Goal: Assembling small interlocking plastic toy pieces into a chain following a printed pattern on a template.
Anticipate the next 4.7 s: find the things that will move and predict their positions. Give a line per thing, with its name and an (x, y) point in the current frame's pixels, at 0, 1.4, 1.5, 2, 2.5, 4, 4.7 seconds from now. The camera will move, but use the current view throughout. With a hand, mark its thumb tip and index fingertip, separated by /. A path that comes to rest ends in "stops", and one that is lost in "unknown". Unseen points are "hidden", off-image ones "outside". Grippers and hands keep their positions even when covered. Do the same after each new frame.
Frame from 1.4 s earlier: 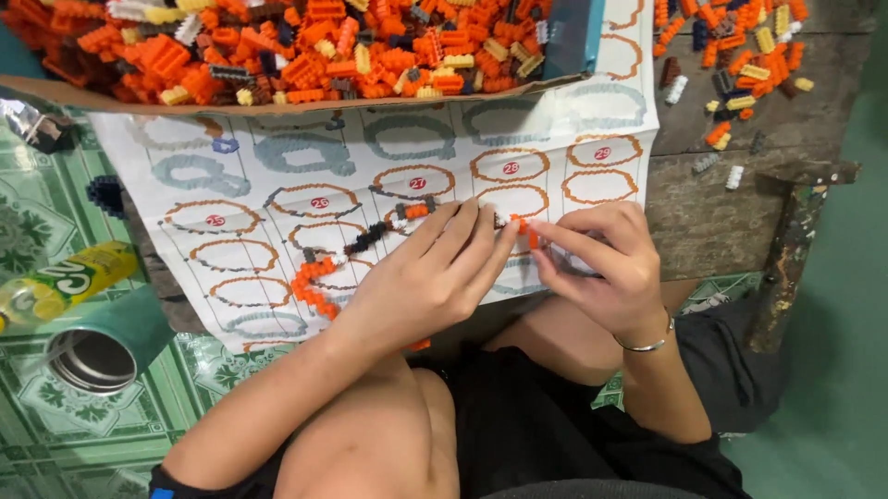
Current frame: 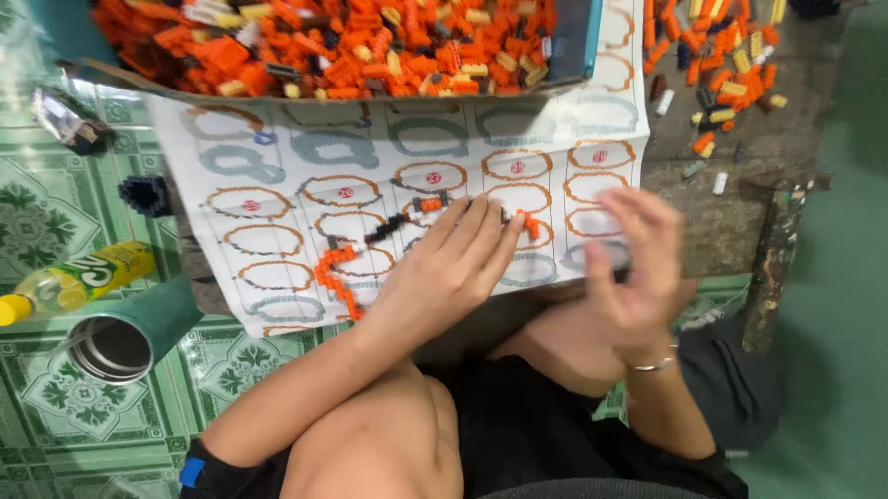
orange, black and white block chain: (416, 209) (451, 223) (452, 222) (444, 224) (443, 226) (424, 218) (423, 215)
small orange block: hidden hidden hidden hidden (609, 227) (546, 252) (547, 247)
left hand: (502, 235)/(516, 215) (517, 270)/(528, 239) (517, 271)/(527, 239) (513, 271)/(525, 240) (512, 274)/(524, 245) (512, 260)/(532, 227) (510, 262)/(534, 222)

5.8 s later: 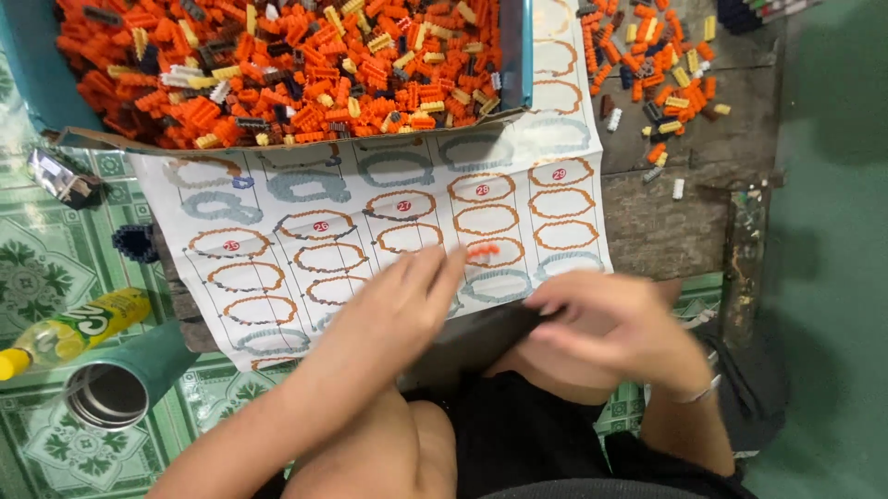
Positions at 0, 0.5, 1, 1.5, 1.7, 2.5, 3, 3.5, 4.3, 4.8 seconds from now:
orange, black and white block chain: (475, 252) (515, 387) (460, 320) (434, 331) (443, 338) (439, 345) (435, 344) (439, 347) (399, 348) (423, 339)
small orange block: hidden hidden hidden hidden hidden (338, 269) (337, 271) (335, 277) (356, 260) (376, 253)
left hand: (427, 305)/(460, 240) (468, 421)/(529, 360) (402, 322)/(351, 224) (360, 303)/(337, 264) (366, 303)/(346, 271) (369, 334)/(361, 287) (369, 331)/(360, 285) (368, 334)/(358, 288) (300, 362)/(285, 325) (268, 313)/(193, 279)
right hand: (560, 324)/(549, 285) (718, 283)/(618, 281) (691, 136)/(707, 110) (652, 164)/(652, 139) (451, 237)/(441, 217) (357, 264)/(335, 253) (356, 268)/(329, 257) (357, 276)/(325, 265) (383, 303)/(361, 251) (392, 333)/(398, 302)

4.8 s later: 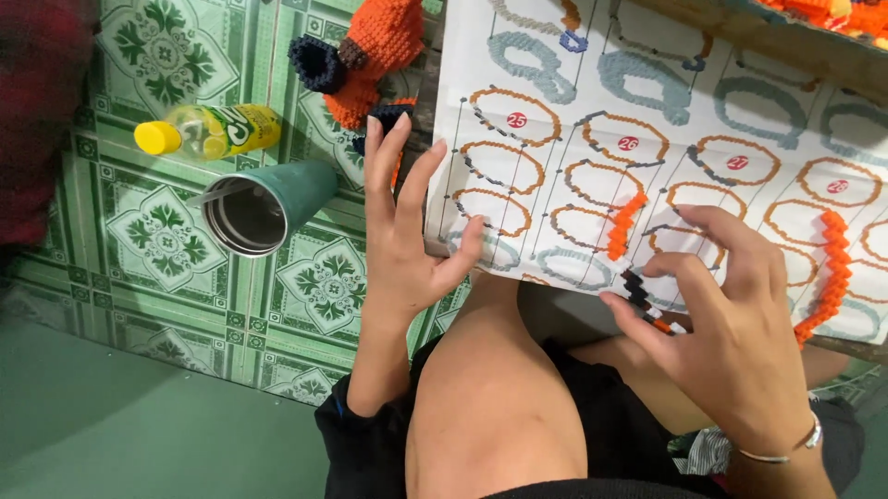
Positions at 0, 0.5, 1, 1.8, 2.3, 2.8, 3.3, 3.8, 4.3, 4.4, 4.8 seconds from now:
orange, black and white block chain: (669, 326) (708, 335) (670, 328) (674, 332) (664, 324) (671, 323) (670, 322) (677, 321) stops
small orange block: (638, 201) (637, 196) (629, 199) (610, 214) (603, 209) (610, 206) (610, 205) (612, 205) (610, 206) (609, 207) (601, 218)
left hand: (482, 219)/(443, 148) (471, 216)/(425, 141) (500, 233)/(429, 144) (508, 240)/(455, 193) (506, 240)/(455, 191) (506, 241)/(455, 194) (507, 242)/(454, 192) (508, 242)/(455, 193) (497, 243)/(460, 194) (496, 248)/(458, 192) (451, 209)/(413, 125)
right hand: (614, 299)/(654, 271) (682, 363)/(759, 265) (649, 355)/(695, 327) (677, 343)/(686, 333) (670, 337)/(676, 322) (674, 334)/(684, 320) (673, 334)/(681, 314) (683, 321)/(692, 303) (691, 304)/(687, 297) (688, 312)/(690, 303) (697, 299)/(690, 282)

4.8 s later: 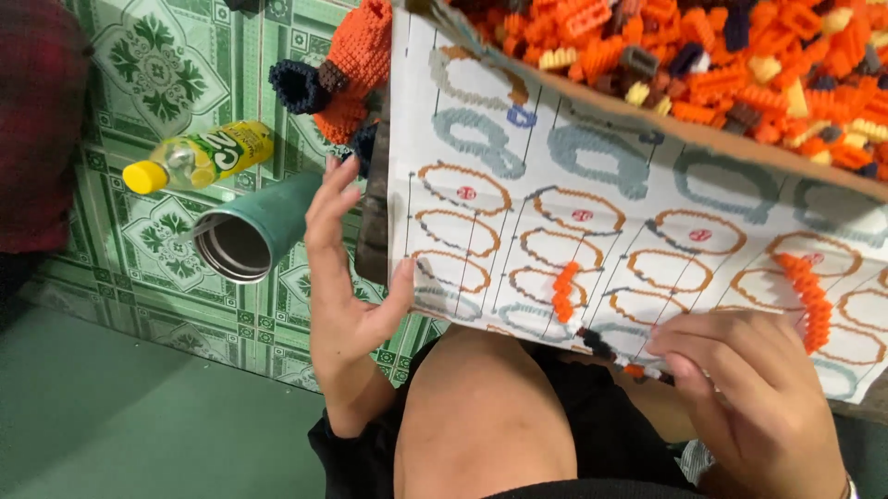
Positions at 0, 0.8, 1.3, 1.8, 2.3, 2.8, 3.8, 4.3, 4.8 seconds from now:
orange, black and white block chain: (649, 373) (639, 378) (639, 378) (670, 398) (692, 404) (691, 398) (686, 394) (690, 399) (664, 392)
small orange block: (572, 268) (570, 278) (570, 278) (539, 272) (558, 268) (554, 261) (572, 259) (578, 273) (590, 273)
left hand: (412, 265)/(362, 192) (408, 265)/(366, 156) (403, 259)/(369, 156) (478, 340)/(511, 336) (494, 348)/(534, 359) (490, 341)/(532, 343) (575, 322)/(574, 302) (563, 372)/(581, 321) (573, 359)/(576, 330)
right hand: (663, 362)/(657, 344) (630, 328)/(630, 309) (643, 354)/(635, 319) outside outside unknown

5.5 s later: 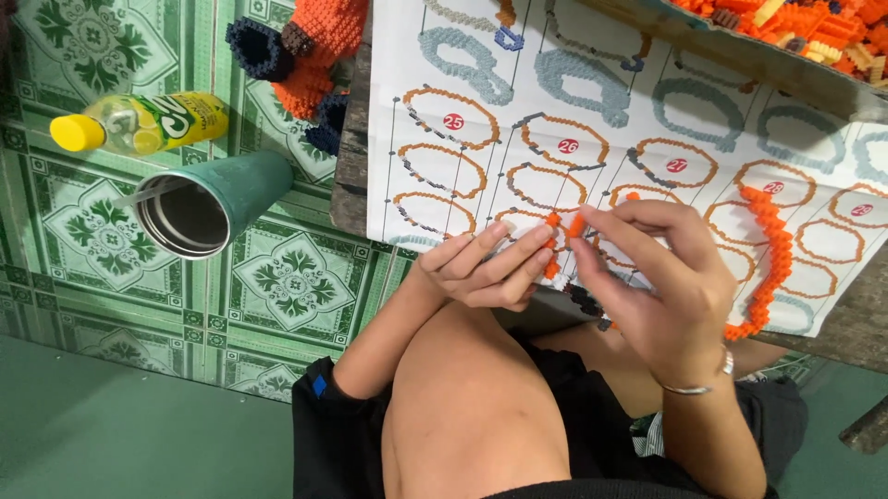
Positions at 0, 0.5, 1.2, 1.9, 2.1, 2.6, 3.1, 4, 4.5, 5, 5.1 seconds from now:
orange, black and white block chain: (590, 305) (587, 303) (585, 301) (583, 301) (582, 301) (581, 295) (639, 322) (655, 327) stops
small orange block: (576, 225) (567, 215) (568, 214) (568, 214) (568, 215) (567, 212) (572, 206) (569, 213) stops
small orange block: (633, 197) hidden hidden hidden hidden hidden (625, 201) (575, 203) stops
left hand: (538, 288)/(548, 248) (542, 292)/(547, 250) (542, 291)/(547, 249) (542, 287)/(547, 248) (544, 286)/(548, 249) (543, 287)/(550, 247) (540, 293)/(568, 233) stops
right hand: (585, 244)/(596, 210) (573, 236)/(585, 203) (574, 236)/(586, 201) (574, 234)/(586, 202) (574, 235)/(583, 200) (586, 241)/(588, 197) (639, 207)/(638, 184) (626, 215)/(589, 186) stops

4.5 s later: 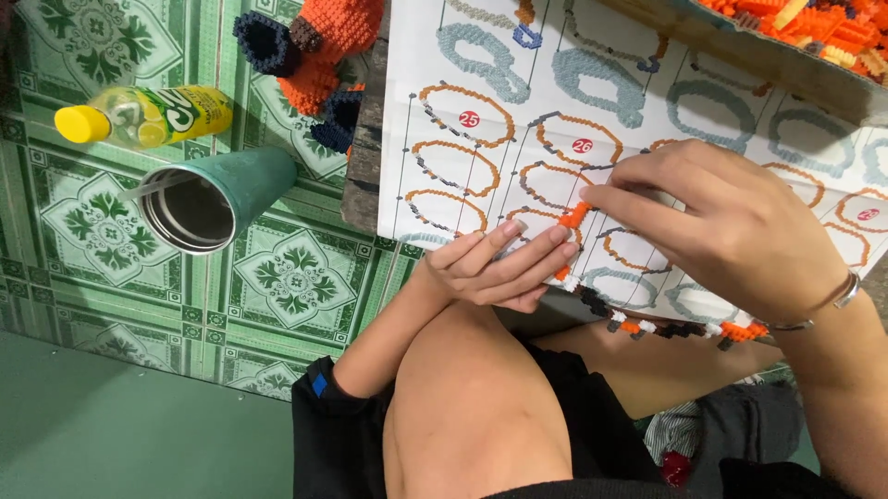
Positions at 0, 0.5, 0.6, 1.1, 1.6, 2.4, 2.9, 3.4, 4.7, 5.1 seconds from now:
orange, black and white block chain: (662, 328) (663, 329) (663, 329) (664, 330) (663, 329) (662, 328) (663, 328) (786, 257) (644, 327) (646, 327)
left hand: (547, 293)/(575, 238) (550, 295)/(575, 238) (550, 295)/(576, 238) (548, 295)/(576, 237) (548, 294)/(577, 236) (547, 294)/(574, 236) (547, 295)/(575, 237) (544, 294)/(548, 249) stops
right hand: (630, 212)/(598, 188) (634, 217)/(597, 188) (635, 212)/(596, 187) (616, 207)/(589, 188) (612, 213)/(606, 198) (602, 201)/(598, 190) (607, 204)/(604, 192) (515, 240)/(475, 192) (509, 216)/(451, 193) (512, 214)/(453, 190)

